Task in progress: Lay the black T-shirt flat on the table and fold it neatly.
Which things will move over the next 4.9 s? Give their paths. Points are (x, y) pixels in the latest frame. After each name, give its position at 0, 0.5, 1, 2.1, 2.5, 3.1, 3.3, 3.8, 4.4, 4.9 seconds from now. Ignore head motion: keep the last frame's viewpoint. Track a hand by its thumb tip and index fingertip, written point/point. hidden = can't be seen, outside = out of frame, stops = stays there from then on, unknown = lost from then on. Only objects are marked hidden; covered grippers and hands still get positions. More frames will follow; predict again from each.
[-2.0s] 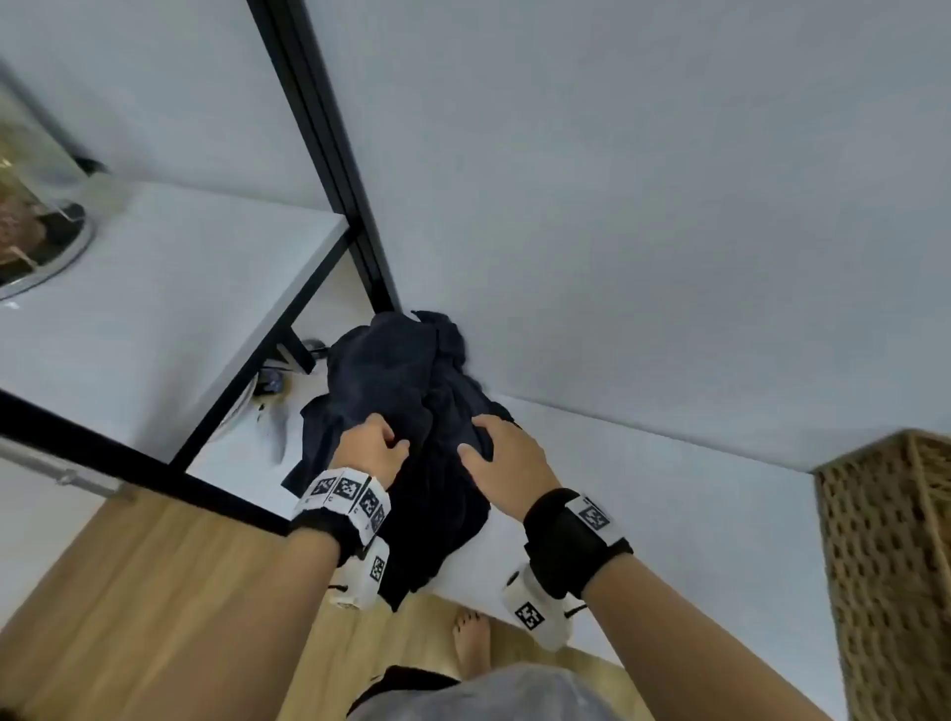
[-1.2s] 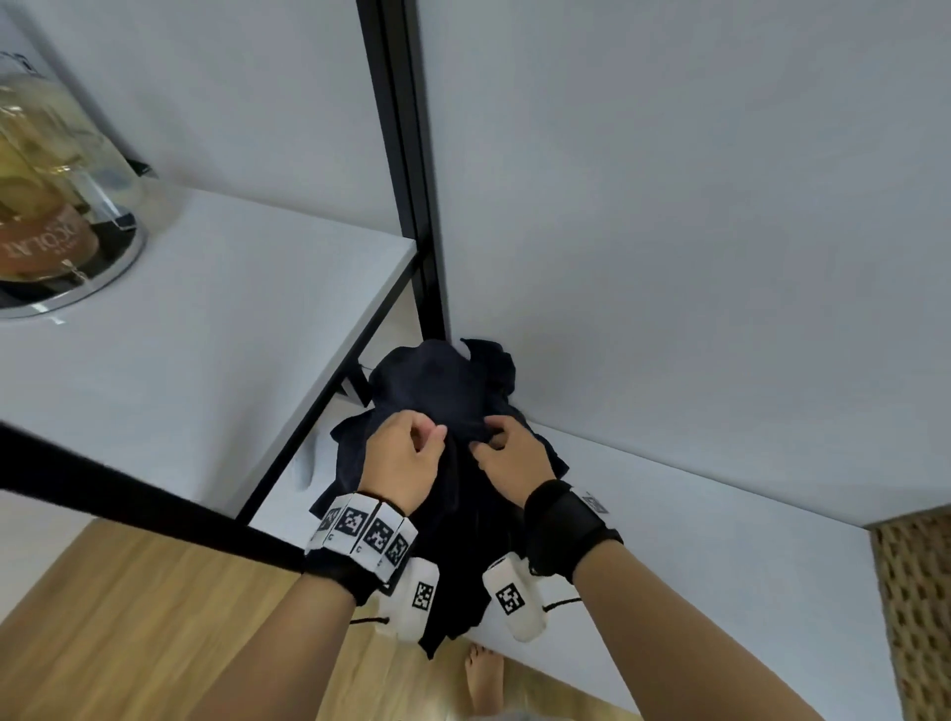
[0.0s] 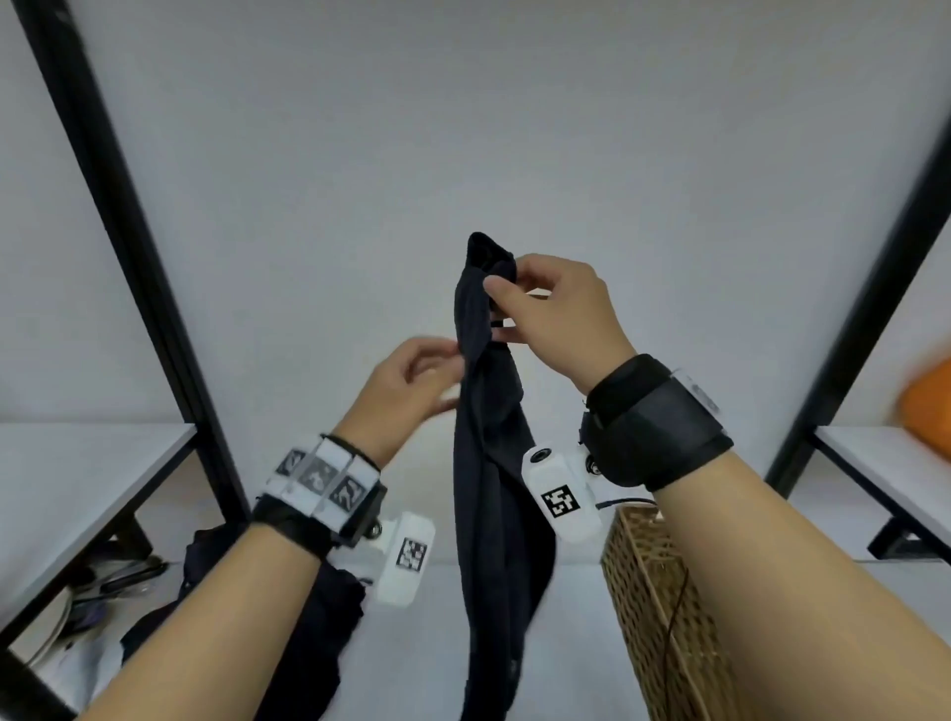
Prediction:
black T-shirt cloth with white logo: (498, 498) (512, 527) (414, 417) (472, 654) (482, 680) (503, 664) (486, 637) (477, 657) (485, 653) (474, 630)
left hand: (462, 364)/(460, 354) (407, 520)/(411, 524) (315, 351)/(331, 346) (473, 695)/(482, 692) (573, 643)/(587, 626) (543, 606)/(553, 592) (433, 624)/(441, 622) (369, 661)/(354, 677) (333, 720)/outside (338, 638)/(353, 629)
right hand: (493, 281)/(490, 297) (619, 358)/(612, 368) (600, 408)/(595, 398) outside outside outside (542, 713)/(564, 695) (441, 698)/(448, 681) (364, 634)/(385, 644) (378, 600)/(380, 609)

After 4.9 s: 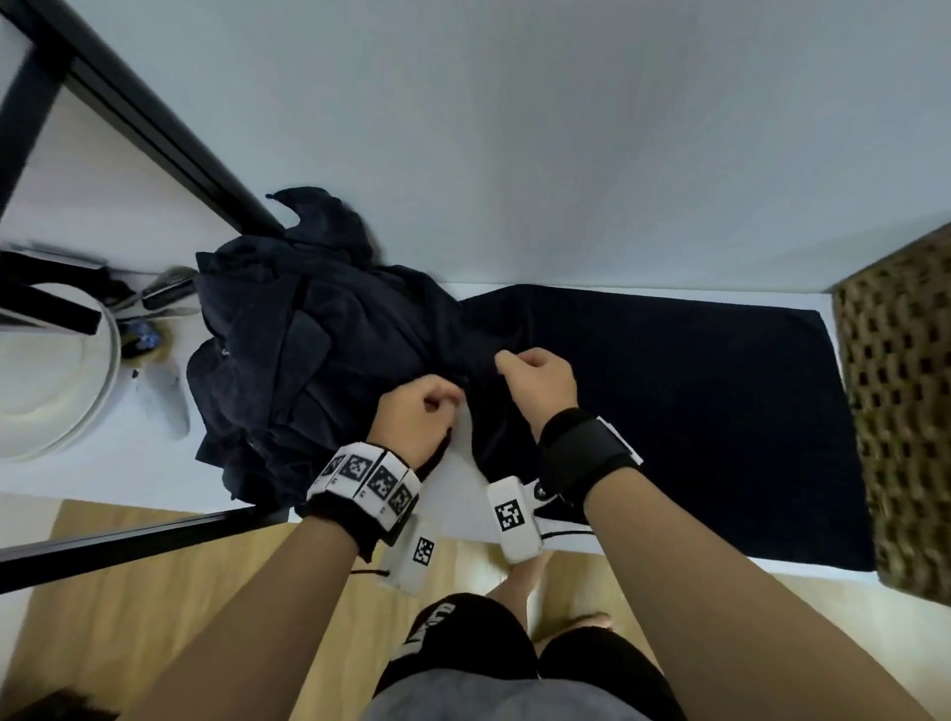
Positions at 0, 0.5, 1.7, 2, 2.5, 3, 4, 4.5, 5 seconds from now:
black T-shirt cloth with white logo: (654, 413) (675, 421) (714, 446) (703, 443) (697, 445) (740, 459) outside (863, 584) (870, 412)
left hand: (446, 404)/(465, 396) (496, 373)/(517, 359) (829, 291)/(791, 301) (813, 335)/(816, 322) (795, 346)/(797, 335) (755, 348)/(776, 340) (723, 195)/(715, 184) (558, 355)/(607, 333) (567, 205)/(615, 181)
right hand: (496, 357)/(499, 367) (550, 384)/(537, 353) (872, 557)/(878, 565) (868, 554)/(869, 557) (849, 538)/(845, 537) (897, 563)/(914, 573) unknown

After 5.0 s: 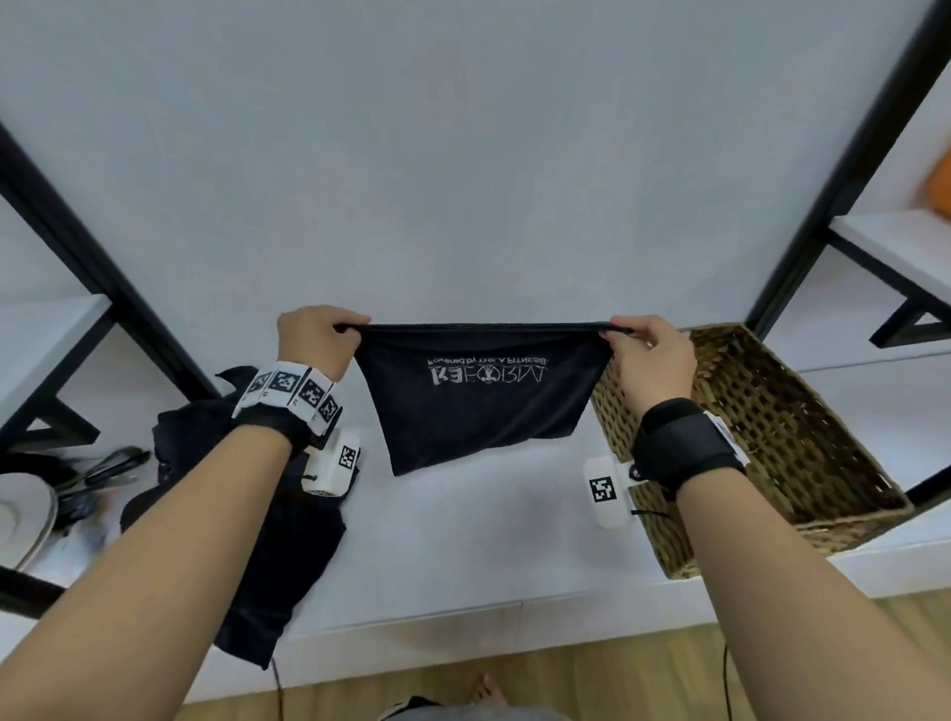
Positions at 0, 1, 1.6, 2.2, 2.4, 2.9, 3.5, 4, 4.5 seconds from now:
black T-shirt cloth with white logo: (478, 389) (478, 517) (478, 514) (477, 510) (480, 506) (475, 497) (477, 483) (480, 484) (478, 499)
left hand: (346, 329)/(365, 321) (393, 532)/(402, 526) (391, 460)/(385, 462) (402, 489)/(403, 451) (461, 499)/(456, 455) (426, 494)/(423, 479) (409, 454)/(409, 447) (411, 442)/(405, 439) (415, 490)/(404, 492)
right hand: (609, 331)/(612, 322) (559, 507)/(557, 498) (546, 444)/(553, 444) (531, 469)/(545, 440) (512, 474)/(513, 436) (517, 479)/(522, 465) (531, 448)/(540, 443) (551, 460)/(557, 454) (531, 495)/(544, 460)

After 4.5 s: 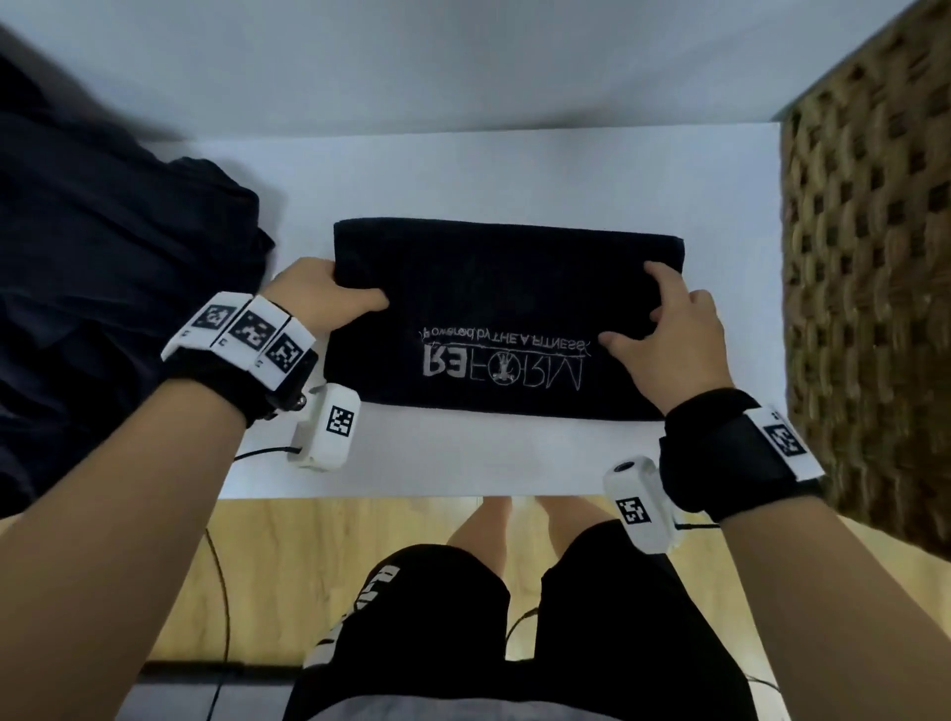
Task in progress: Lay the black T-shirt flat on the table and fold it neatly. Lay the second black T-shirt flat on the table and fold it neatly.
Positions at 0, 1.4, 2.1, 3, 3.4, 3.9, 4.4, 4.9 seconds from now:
black T-shirt cloth with white logo: (502, 320) (471, 360) (659, 244) (734, 193) stops
left hand: (385, 296)/(366, 293) (413, 358)/(379, 334) (593, 254)/(548, 199) (438, 286)/(427, 235) outside outside unknown
right hand: (604, 330)/(646, 262) (528, 350)/(564, 329) (737, 289)/(772, 270) (617, 296)/(617, 296) (207, 339)/(206, 338) (77, 346)/(63, 356) unknown

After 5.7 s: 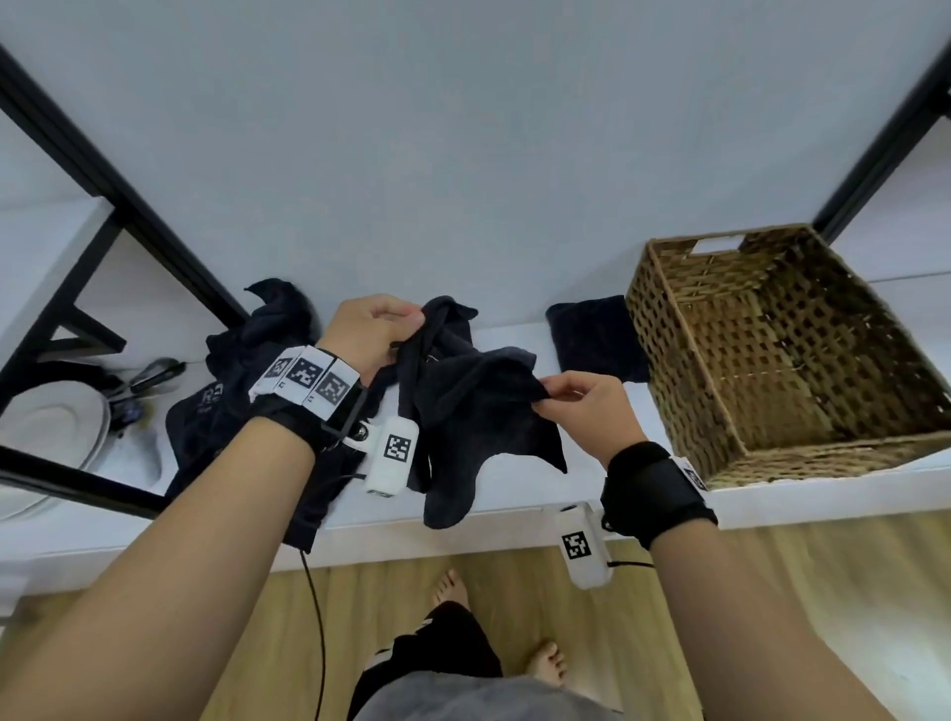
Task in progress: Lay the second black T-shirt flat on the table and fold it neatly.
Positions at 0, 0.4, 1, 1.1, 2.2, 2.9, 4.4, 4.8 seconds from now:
black T-shirt cloth with white logo: (468, 404) (446, 394) (441, 408) (441, 394) (468, 352) (465, 396) (467, 415) (459, 416)
left hand: (421, 320)/(424, 317) (369, 288)/(376, 279) (391, 323)/(385, 309) (415, 314)/(410, 294) (394, 309)/(394, 278) (455, 453)/(457, 453) (412, 487)/(400, 496) (376, 505)/(370, 505)
right hand: (534, 407)/(537, 402) (575, 497)/(561, 497) (508, 475)/(501, 471) (509, 442)/(507, 441) (521, 321)/(548, 298) (489, 463)/(488, 467) (536, 487)/(544, 495) (548, 481)/(565, 480)

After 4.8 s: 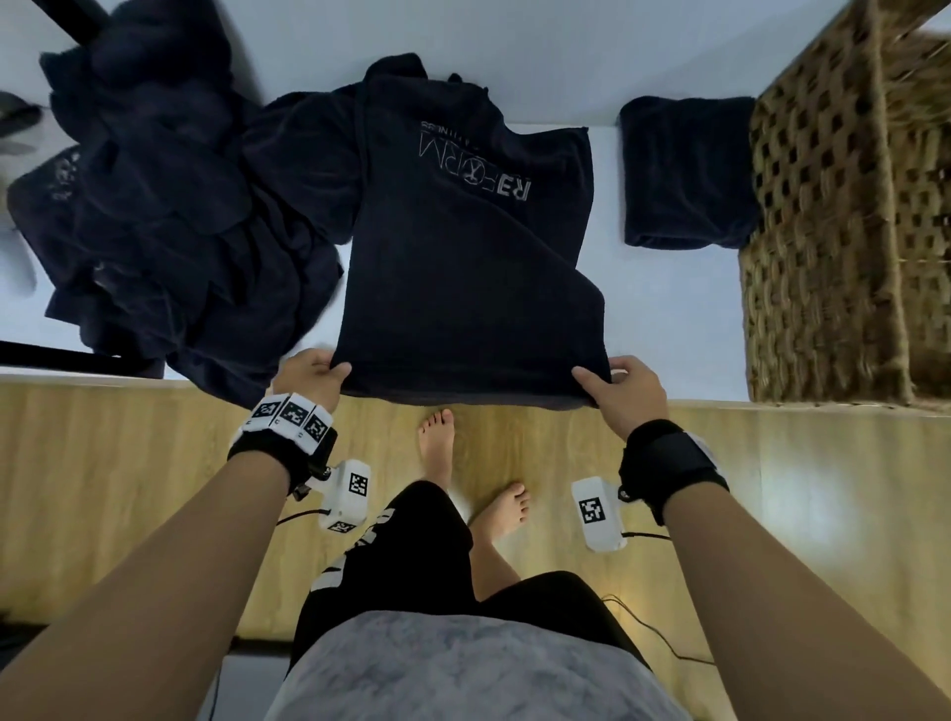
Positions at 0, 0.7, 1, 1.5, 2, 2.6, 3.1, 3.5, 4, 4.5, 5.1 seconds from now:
black T-shirt cloth with white logo: (468, 260) (480, 273) (480, 256) (481, 254) (481, 267) (491, 276) (495, 211) (490, 172) (477, 182) (482, 169) (507, 178)
left hand: (345, 365)/(337, 362) (323, 252)/(324, 238) (353, 232)/(342, 197) (353, 364)/(352, 358) (386, 406)/(379, 410) (347, 377)/(349, 373) (346, 241)/(342, 199) (365, 62)/(361, 80) (412, 79)/(411, 73) (351, 111)/(342, 85) (230, 26)/outside
right hand: (578, 368)/(599, 368) (645, 276)/(628, 258) (604, 259)/(616, 220) (610, 381)/(617, 394) (574, 408)/(575, 411) (621, 376)/(630, 369) (648, 232)/(656, 202) (637, 106)/(633, 129) (574, 142)/(572, 149) (596, 131)/(607, 120) (802, 52)/(839, 77)

